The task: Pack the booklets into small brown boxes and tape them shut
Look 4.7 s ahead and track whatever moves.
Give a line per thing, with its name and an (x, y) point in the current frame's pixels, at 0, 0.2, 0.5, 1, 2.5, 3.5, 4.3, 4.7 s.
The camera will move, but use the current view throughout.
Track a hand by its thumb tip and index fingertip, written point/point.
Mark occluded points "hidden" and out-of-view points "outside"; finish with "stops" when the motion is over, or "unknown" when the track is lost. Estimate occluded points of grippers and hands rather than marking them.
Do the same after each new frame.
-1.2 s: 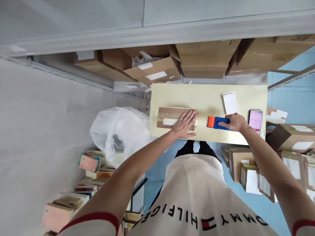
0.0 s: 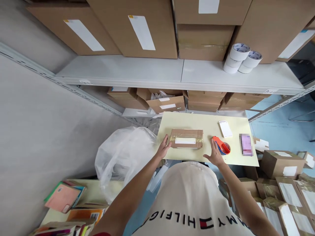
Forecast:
small brown cardboard box: (187, 138) (186, 139) (186, 142) (186, 134) (207, 129) (189, 138) (193, 130) (193, 130)
orange and blue tape dispenser: (221, 146) (221, 146) (221, 146) (221, 146) (225, 149) (203, 157) (206, 131) (206, 138)
left hand: (172, 141)/(168, 134) (175, 145)/(171, 135) (174, 139)/(172, 131) (177, 135)/(174, 127) (225, 133)/(222, 139) (201, 141)/(201, 140) (201, 124)/(201, 118) (201, 122)/(202, 118)
right hand: (205, 153)/(211, 139) (196, 152)/(203, 137) (200, 138)/(202, 133) (198, 139)/(201, 131) (229, 154)/(224, 156) (205, 158)/(199, 166) (209, 129)/(209, 127) (209, 143)/(207, 133)

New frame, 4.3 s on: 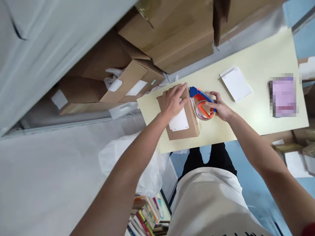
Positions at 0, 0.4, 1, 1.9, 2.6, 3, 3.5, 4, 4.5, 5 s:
small brown cardboard box: (179, 115) (178, 115) (174, 116) (174, 115) (179, 113) (171, 118) (172, 117) (169, 121) stops
orange and blue tape dispenser: (203, 104) (206, 114) (207, 121) (202, 110) (210, 138) (202, 140) (193, 142) (202, 172) (154, 170) hidden
left hand: (188, 98)/(186, 84) (187, 95)/(187, 83) (177, 106)/(166, 91) (182, 113)/(169, 92) (180, 108)/(164, 89) (188, 122)/(176, 101) (188, 118)/(176, 99) (180, 209)/(178, 173) (127, 213)/(146, 158) unknown
right hand: (205, 103)/(206, 95) (213, 121)/(207, 104) (211, 128)/(207, 113) (204, 113)/(202, 100) (213, 144)/(212, 128) unknown

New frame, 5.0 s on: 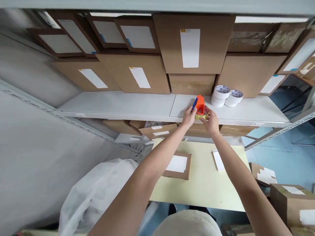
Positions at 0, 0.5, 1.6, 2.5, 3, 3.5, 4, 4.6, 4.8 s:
small brown cardboard box: (176, 165) (176, 165) (184, 173) stops
white adhesive label: (219, 161) (219, 161) (219, 161) (219, 161) (223, 162) (223, 161) (219, 156) (215, 159) (212, 157)
left hand: (198, 105)/(199, 107) (158, 159)/(157, 159) (175, 180)/(174, 164) (219, 169)/(216, 164) (220, 165)/(218, 166) (217, 159)/(217, 160) (222, 156)/(222, 153) (220, 158)/(220, 162) (216, 152)/(216, 155)
right hand: (200, 117)/(206, 106) (197, 178)/(195, 165) (189, 185)/(199, 170) (221, 174)/(219, 164) (223, 172)/(223, 175) (225, 172)/(223, 170) (222, 162)/(221, 165) (222, 162)/(221, 165) (225, 165)/(224, 168)

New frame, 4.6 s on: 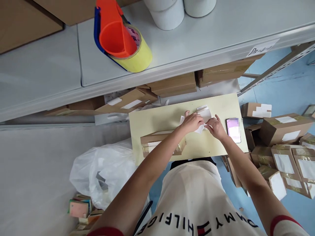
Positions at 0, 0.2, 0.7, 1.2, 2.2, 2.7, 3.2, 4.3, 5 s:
white adhesive label: (195, 125) (190, 123) (194, 129) (170, 172) (136, 218) (164, 201) (177, 194) (171, 202) (131, 189)
white label backing paper: hidden hidden hidden hidden hidden hidden hidden (168, 205) (105, 193)
left hand: (202, 122)/(202, 126) (196, 115)/(196, 119) (192, 118)/(191, 116) (155, 196)/(161, 179) outside/(141, 225) (164, 223)/(167, 211) (183, 205)/(184, 199) (167, 198)/(162, 201) (85, 192)/(90, 191)
right hand: (204, 125)/(204, 127) (208, 127)/(208, 129) (199, 133)/(208, 115) (161, 189)/(159, 186) outside/(137, 227) (167, 209)/(166, 204) (181, 206)/(180, 202) (167, 205)/(178, 193) (129, 205)/(149, 190)

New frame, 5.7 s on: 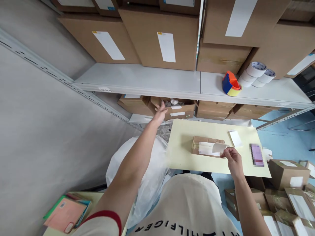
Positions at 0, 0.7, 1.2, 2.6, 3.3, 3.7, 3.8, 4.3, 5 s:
small brown cardboard box: (208, 147) (208, 147) (208, 147) (208, 147) (208, 147) (208, 147) (209, 146) (209, 148) (300, 207)
white adhesive label: (220, 148) (208, 147) (210, 153) (209, 148) (209, 147) (208, 146) (209, 148) (210, 150) (302, 210)
left hand: (170, 108)/(168, 106) (200, 148)/(198, 150) (202, 151)/(201, 155) (203, 150)/(203, 139) (204, 162)/(206, 148) (201, 149)/(202, 138) (201, 147)/(199, 136) (200, 144)/(195, 135) (298, 193)/(290, 179)
right hand: (225, 149)/(225, 152) (215, 160)/(217, 148) (221, 156)/(219, 155) (215, 153)/(217, 142) (209, 160)/(209, 151) (215, 151)/(217, 142) (216, 151)/(220, 143) (226, 150)/(224, 149) outside

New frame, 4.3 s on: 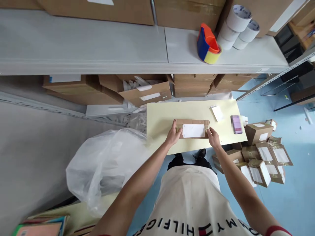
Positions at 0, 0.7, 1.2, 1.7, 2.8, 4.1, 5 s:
small brown cardboard box: (192, 128) (265, 158) (296, 176) (296, 176) hidden hidden hidden
white adhesive label: (193, 130) (266, 160) (297, 181) (297, 181) hidden hidden hidden
left hand: (182, 127)/(175, 118) (266, 150)/(261, 140) (282, 162)/(282, 155) (249, 143)/(247, 137) outside outside outside
right hand: (209, 128)/(207, 127) (290, 177)/(284, 171) (286, 185)/(296, 190) (269, 152)/(269, 146) (136, 199)/(138, 186) outside outside

